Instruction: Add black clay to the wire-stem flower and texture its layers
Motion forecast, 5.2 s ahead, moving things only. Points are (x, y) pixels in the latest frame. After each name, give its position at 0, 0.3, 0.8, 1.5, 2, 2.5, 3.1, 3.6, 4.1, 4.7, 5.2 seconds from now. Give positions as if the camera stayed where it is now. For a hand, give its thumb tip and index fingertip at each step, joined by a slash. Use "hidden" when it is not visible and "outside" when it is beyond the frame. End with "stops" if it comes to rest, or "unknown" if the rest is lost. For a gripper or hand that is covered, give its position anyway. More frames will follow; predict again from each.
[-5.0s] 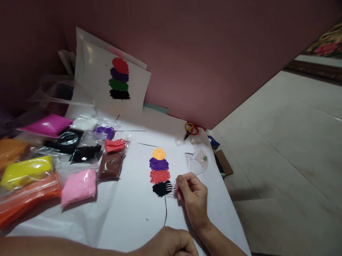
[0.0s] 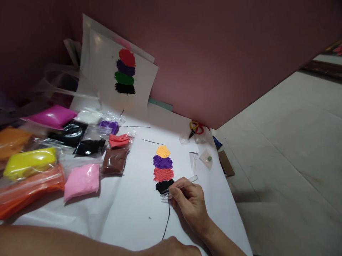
clear plastic fork: (179, 186) (179, 187) (197, 193) (203, 196) (182, 184) (180, 184) (179, 186) (179, 186) (179, 186) (178, 188) (180, 192)
right hand: (171, 187)/(170, 199) (171, 188)/(170, 199) (198, 188)/(192, 197) (204, 189)/(200, 203) (174, 184)/(176, 192) (173, 183)/(174, 191) (172, 186)/(172, 194) (172, 186)/(172, 193) (172, 186)/(171, 194) (171, 188)/(169, 196) (172, 193)/(170, 199)

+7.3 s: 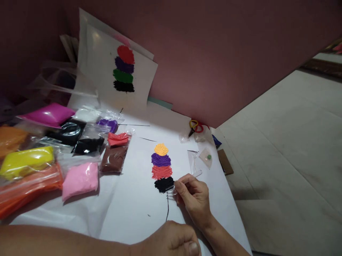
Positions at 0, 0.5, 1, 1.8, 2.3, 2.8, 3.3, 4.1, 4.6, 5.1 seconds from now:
clear plastic fork: (183, 183) (181, 185) (183, 185) (179, 187) (188, 192) (199, 198) (183, 183) (175, 181) stops
left hand: (209, 241)/outside (209, 242)/outside (208, 244)/outside (209, 244)/outside (210, 249)/outside (209, 229)/(188, 255) (207, 240)/outside (208, 240)/outside (207, 239)/outside (200, 238)/outside
right hand: (175, 181)/(177, 191) (174, 184)/(173, 192) (175, 183)/(176, 194) (172, 187)/(171, 195) (181, 190)/(178, 198) (197, 206)/(196, 215) (177, 180)/(175, 186) (167, 181)/(166, 188) (166, 182)/(165, 187) (165, 184)/(164, 187)

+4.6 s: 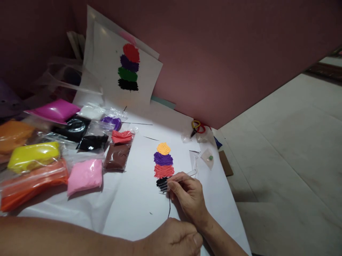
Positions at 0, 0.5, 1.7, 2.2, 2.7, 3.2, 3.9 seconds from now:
clear plastic fork: (177, 181) (176, 181) (195, 191) (179, 182) (177, 181) stops
left hand: (208, 238)/outside (202, 237)/outside (203, 211)/(189, 252) (211, 230)/outside (211, 230)/outside (211, 231)/outside (211, 234)/outside
right hand: (169, 181)/(167, 186) (168, 182)/(166, 186) (197, 187)/(192, 198) (169, 181)/(170, 184) (167, 181)/(166, 185) (167, 182)/(166, 184) (167, 182)/(165, 187)

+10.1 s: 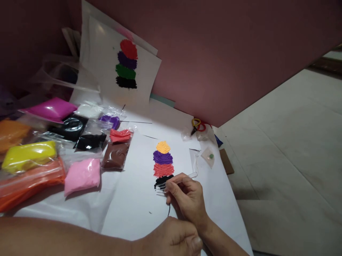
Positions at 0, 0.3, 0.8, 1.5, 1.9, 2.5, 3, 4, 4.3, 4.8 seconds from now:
clear plastic fork: (176, 181) (176, 182) (176, 183) (180, 181) (203, 182) (167, 190) (163, 187) (230, 234) outside (220, 214)
left hand: (210, 235)/outside (209, 235)/outside (210, 236)/outside (212, 239)/outside (214, 248)/outside outside outside (216, 255)/(197, 255) (220, 251)/(191, 250) outside
right hand: (167, 181)/(166, 187) (166, 182)/(165, 188) (166, 183)/(164, 189) (174, 179)/(173, 184) (199, 176)/(188, 186) (165, 188)/(155, 187) (162, 185)/(156, 188) (203, 229)/(208, 234) (199, 244)/(201, 247) (196, 205)/(198, 212)

